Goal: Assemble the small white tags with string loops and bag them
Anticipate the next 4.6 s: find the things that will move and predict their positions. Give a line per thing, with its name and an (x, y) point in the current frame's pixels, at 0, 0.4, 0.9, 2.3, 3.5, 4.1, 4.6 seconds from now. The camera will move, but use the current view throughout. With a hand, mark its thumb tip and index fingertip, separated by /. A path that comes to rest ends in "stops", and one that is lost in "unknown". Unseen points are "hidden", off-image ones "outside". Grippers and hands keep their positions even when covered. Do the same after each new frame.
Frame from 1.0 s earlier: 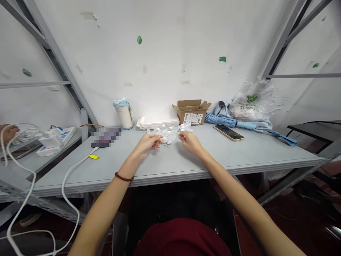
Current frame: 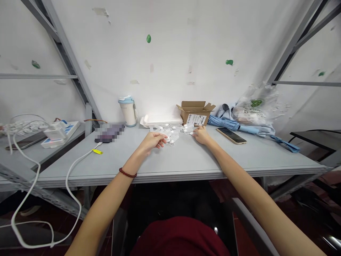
small translucent white tag: (191, 129) (183, 134) (176, 138) (172, 141) stops
left hand: (167, 136)/(167, 139) (169, 137)/(169, 140) (170, 137)/(169, 140) (173, 140)/(170, 142) (172, 144)/(170, 147) stops
right hand: (193, 135)/(192, 133) (185, 137)/(184, 135) (180, 140)/(179, 137) (176, 142)/(174, 141) (175, 144)/(173, 144) stops

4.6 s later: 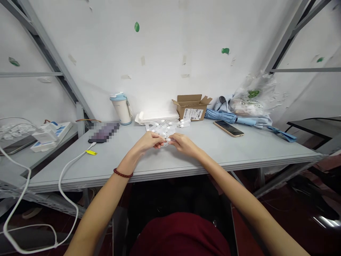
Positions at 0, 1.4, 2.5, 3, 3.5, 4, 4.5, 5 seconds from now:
small translucent white tag: (167, 140) (168, 138) (168, 138) (167, 138) (162, 132) (164, 136) hidden hidden
left hand: (167, 141)/(166, 144) (168, 139)/(164, 142) (167, 138)/(165, 141) (168, 137)/(164, 142) (160, 130)/(159, 133) (162, 134)/(162, 134) (170, 147)/(166, 150) (163, 132)/(163, 137)
right hand: (170, 142)/(167, 141) (169, 141)/(168, 140) (168, 141)/(167, 139) (169, 141)/(168, 140) (178, 129)/(179, 139) (173, 145)/(173, 142) (172, 136)/(171, 140) (178, 135)/(178, 140)

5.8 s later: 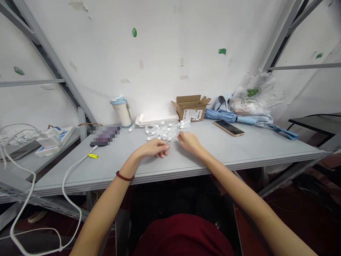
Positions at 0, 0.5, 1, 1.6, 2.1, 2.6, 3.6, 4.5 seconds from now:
small translucent white tag: hidden (182, 126) (183, 126) (182, 128) (170, 138) stops
left hand: (172, 148)/(170, 152) (172, 149)/(169, 153) (172, 149)/(169, 153) (172, 149)/(170, 153) (168, 141)/(167, 139) (168, 141)/(167, 143) stops
right hand: (180, 135)/(179, 137) (184, 128)/(185, 123) (185, 128)/(185, 126) (183, 130)/(186, 130) (174, 139)/(175, 142) (174, 136)/(178, 144) (171, 137)/(175, 147) (170, 138)/(174, 146)

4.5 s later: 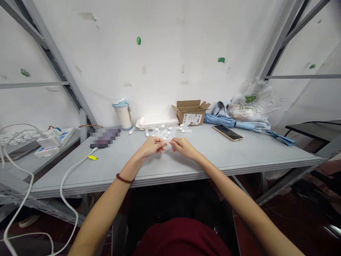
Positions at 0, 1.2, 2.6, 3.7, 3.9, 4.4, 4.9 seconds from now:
small translucent white tag: (168, 144) (169, 143) (161, 129) hidden hidden hidden hidden
small translucent white tag: hidden hidden hidden (181, 132) (180, 134) (178, 135) (174, 140)
left hand: (170, 143)/(166, 147) (169, 142)/(166, 146) (163, 135)/(161, 140) (173, 149)/(171, 152) (172, 147)/(171, 151) (171, 144)/(171, 143) (171, 143)/(169, 146)
right hand: (170, 141)/(173, 149) (171, 139)/(171, 142) (180, 135)/(177, 135) (186, 136)/(184, 135) (185, 136)/(184, 135) (183, 131)/(184, 135) (178, 135)/(179, 140)

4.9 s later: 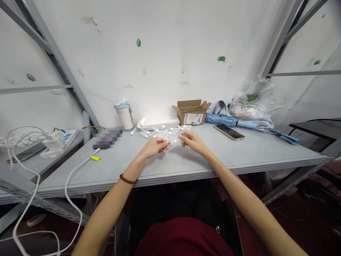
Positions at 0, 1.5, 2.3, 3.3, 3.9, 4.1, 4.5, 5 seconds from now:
right hand: (178, 135)/(180, 140) (175, 138)/(175, 142) (177, 135)/(178, 139) (179, 134)/(180, 139) (186, 140)/(188, 138) (187, 139)/(188, 138) (189, 130)/(189, 125) (187, 131)/(188, 127)

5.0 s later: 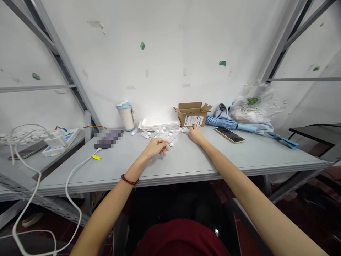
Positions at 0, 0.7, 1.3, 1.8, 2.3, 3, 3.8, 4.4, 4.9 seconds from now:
right hand: (188, 133)/(188, 129) (193, 130)/(193, 127) (183, 130)/(182, 136) (183, 135)/(183, 141) (183, 135)/(182, 141) (181, 135)/(182, 142) (174, 141)/(171, 143) (175, 140)/(173, 142) (180, 138)/(176, 137)

